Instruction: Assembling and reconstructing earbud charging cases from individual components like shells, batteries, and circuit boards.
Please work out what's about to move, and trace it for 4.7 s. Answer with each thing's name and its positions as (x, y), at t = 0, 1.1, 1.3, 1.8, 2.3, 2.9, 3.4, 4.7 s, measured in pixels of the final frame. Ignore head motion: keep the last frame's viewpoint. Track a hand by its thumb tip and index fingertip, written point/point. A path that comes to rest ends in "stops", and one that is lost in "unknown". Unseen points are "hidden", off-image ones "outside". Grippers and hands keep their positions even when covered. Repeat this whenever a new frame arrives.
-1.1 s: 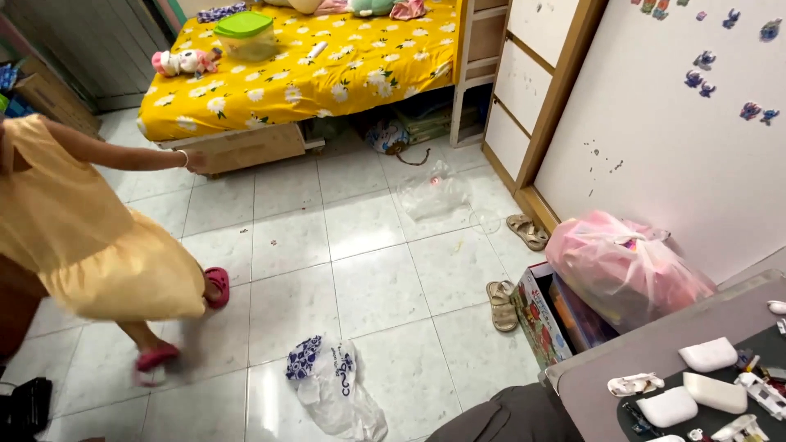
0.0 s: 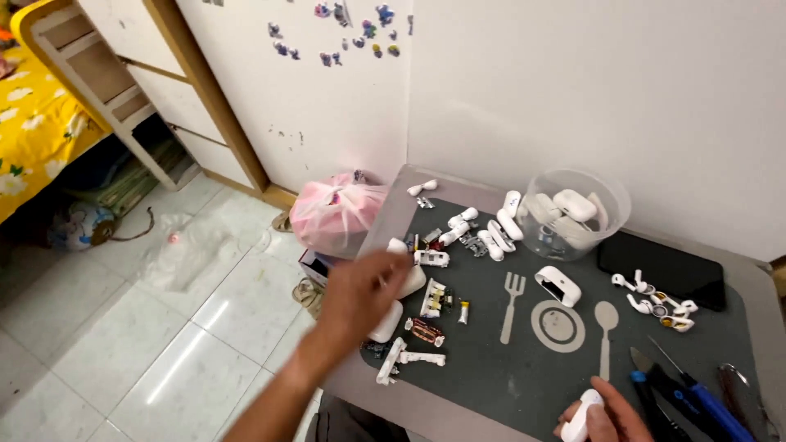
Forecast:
white lid with blue markings: (581, 417) (567, 415) (567, 416) (582, 408) outside outside (589, 415) (603, 411)
small silver and yellow battery module: hidden hidden hidden hidden hidden (497, 353) (561, 399) (556, 402)
left hand: (411, 268)/(417, 261) (416, 215)/(426, 209) (420, 218)/(428, 220) (413, 238)/(406, 243) (417, 241)/(420, 230) (491, 364)/(498, 337) (548, 400)/(560, 382) (350, 297)/(362, 274)
right hand: (595, 408)/(600, 381) (578, 412)/(581, 389) (579, 411)/(582, 386) (595, 411)/(601, 383) (597, 407)/(599, 377) outside/(571, 437) (590, 429)/(600, 402) (607, 434)/(649, 404)

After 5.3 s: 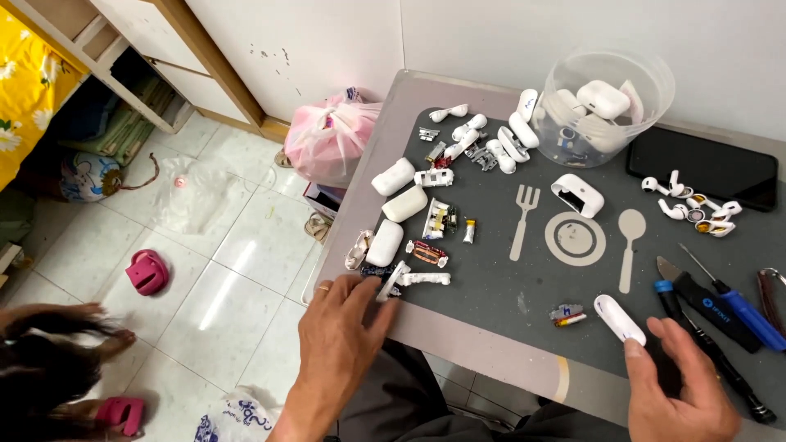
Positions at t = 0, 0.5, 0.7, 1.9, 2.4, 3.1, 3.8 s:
white oblong case insert: (426, 279) (426, 279) (426, 279) (450, 293) (458, 305) (428, 295) (428, 295)
white inner frame with holes: (434, 178) (434, 178) (434, 178) (434, 178) (434, 178) (434, 177) (509, 210)
left hand: (394, 303)/(380, 283) (381, 298)/(380, 288) (383, 298)/(384, 295) (385, 289)/(380, 279) (447, 316)/(448, 301) (426, 176)/(420, 180) (494, 214)/(495, 189)
right hand: (633, 342)/(664, 320) (638, 340)/(663, 322) (642, 342)/(660, 324) (475, 298)/(459, 281) (478, 303)/(471, 273) (690, 371)/(694, 347) (683, 361)/(682, 339)

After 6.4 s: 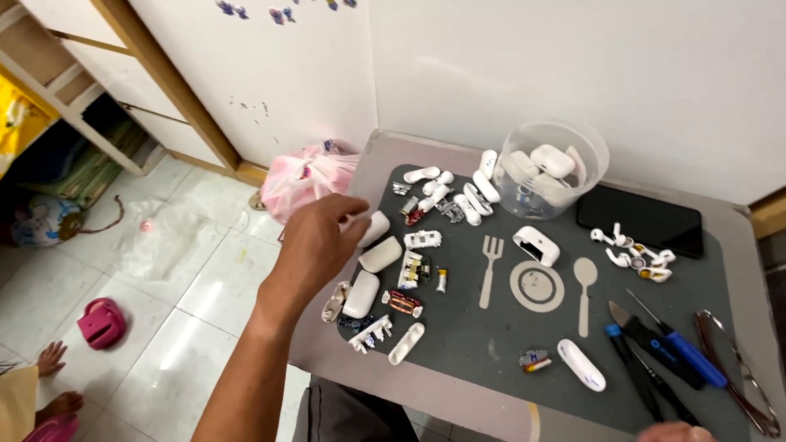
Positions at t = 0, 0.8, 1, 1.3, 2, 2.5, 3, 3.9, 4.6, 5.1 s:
white inner frame with gold flex cable: (335, 301) (335, 301) (335, 301) (335, 301) (331, 298) (327, 294) (320, 300) (381, 324) (452, 372) (452, 364)
left hand: (367, 224)/(374, 208) (375, 251)/(379, 234) (373, 242)/(376, 222) (353, 218)/(358, 208) (324, 319)/(324, 302) (321, 310)/(318, 296) (309, 315)/(313, 299) (362, 356)/(359, 348) (440, 392)/(445, 372) (443, 377)/(454, 350)
right hand: (702, 416)/(665, 406) (708, 438)/(655, 417) (713, 426)/(677, 385) (672, 402)/(655, 381) (659, 390)/(638, 388) (648, 388)/(634, 384) (648, 388)/(639, 380) (568, 421)/(546, 390) (473, 396)/(481, 361) (473, 390)/(479, 363)

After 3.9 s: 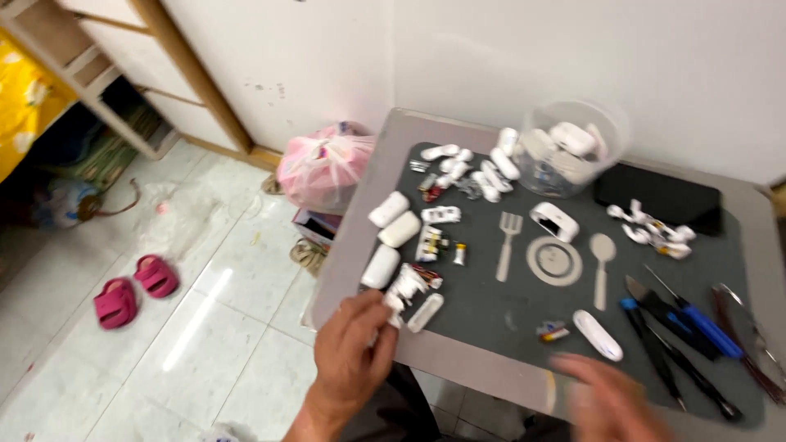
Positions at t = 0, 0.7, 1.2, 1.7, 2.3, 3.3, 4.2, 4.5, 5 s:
white inner frame with gold flex cable: (404, 289) (472, 334) (471, 328) (498, 327) (565, 287) stops
left hand: (386, 318)/(384, 309) (462, 352)/(467, 334) (464, 339)/(474, 316) (490, 336)/(493, 328) (519, 330)/(520, 309) (386, 309)/(377, 301) (377, 271)/(376, 258) (369, 276)/(371, 254) (379, 270)/(375, 259)
right hand: (585, 385)/(563, 357) (495, 355)/(504, 320) (495, 350)/(501, 323) (629, 379)/(630, 357) (659, 362)/(658, 350) (648, 356)/(634, 380) (648, 345)/(645, 334) (660, 354)/(645, 338) (638, 337)/(633, 336)

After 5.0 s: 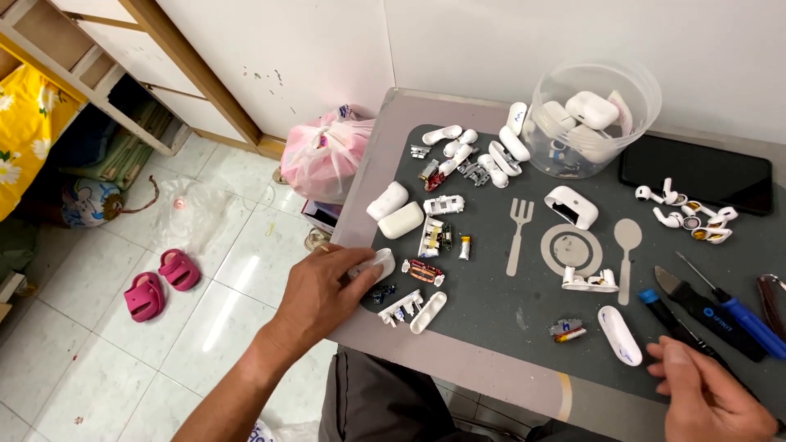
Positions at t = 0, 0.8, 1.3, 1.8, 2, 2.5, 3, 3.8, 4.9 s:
white case shell: (387, 201) (385, 211) (383, 217) (381, 224) stops
white contoured lid liner: (442, 134) (442, 134) (442, 134) (442, 134) (442, 134) (438, 130) (429, 130) (513, 238) (571, 313)
left hand: (379, 269)/(376, 256) (383, 222)/(374, 235) (379, 212)/(378, 205) (375, 193)/(379, 189) (389, 160)/(392, 162) (425, 138)/(434, 134) (416, 129)/(427, 128) (500, 251)/(500, 246) (564, 277)/(559, 285)
right hand: (671, 336)/(665, 334) (662, 337)/(647, 340) (514, 240)/(510, 248) (564, 295)/(556, 299) (654, 347)/(642, 337) (678, 347)/(662, 340) (677, 348)/(663, 340) (674, 361)/(657, 346) (675, 365)/(656, 351)

